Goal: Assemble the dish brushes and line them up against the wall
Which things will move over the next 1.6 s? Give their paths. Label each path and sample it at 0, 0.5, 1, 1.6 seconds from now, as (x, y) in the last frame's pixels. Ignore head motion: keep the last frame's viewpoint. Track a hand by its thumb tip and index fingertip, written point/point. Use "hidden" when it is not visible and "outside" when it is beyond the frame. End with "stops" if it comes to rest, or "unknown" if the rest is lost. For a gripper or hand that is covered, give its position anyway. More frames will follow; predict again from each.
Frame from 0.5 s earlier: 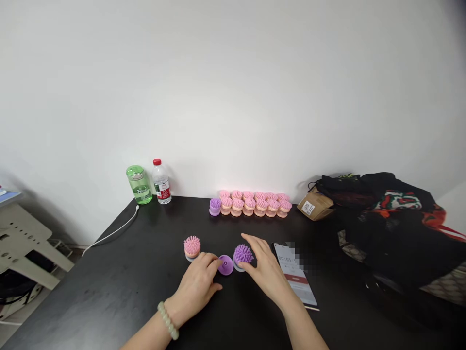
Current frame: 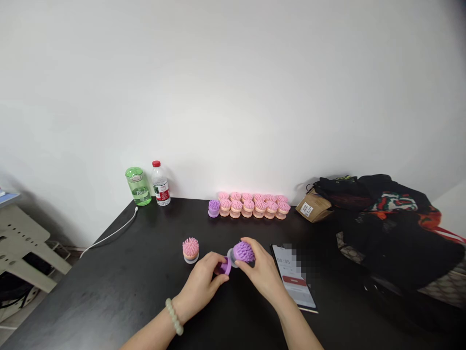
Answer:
purple dish brush head with clear body: (241, 254) (235, 261) (233, 267) (229, 276)
round purple brush cap: (226, 266) (216, 272) (213, 269) (210, 277)
left hand: (227, 276)/(229, 268) (226, 286)/(219, 261) (222, 285)/(215, 260) (213, 279)/(212, 269)
right hand: (241, 261)/(239, 241) (235, 269)/(238, 244) (228, 282)/(233, 251) (226, 293)/(231, 263)

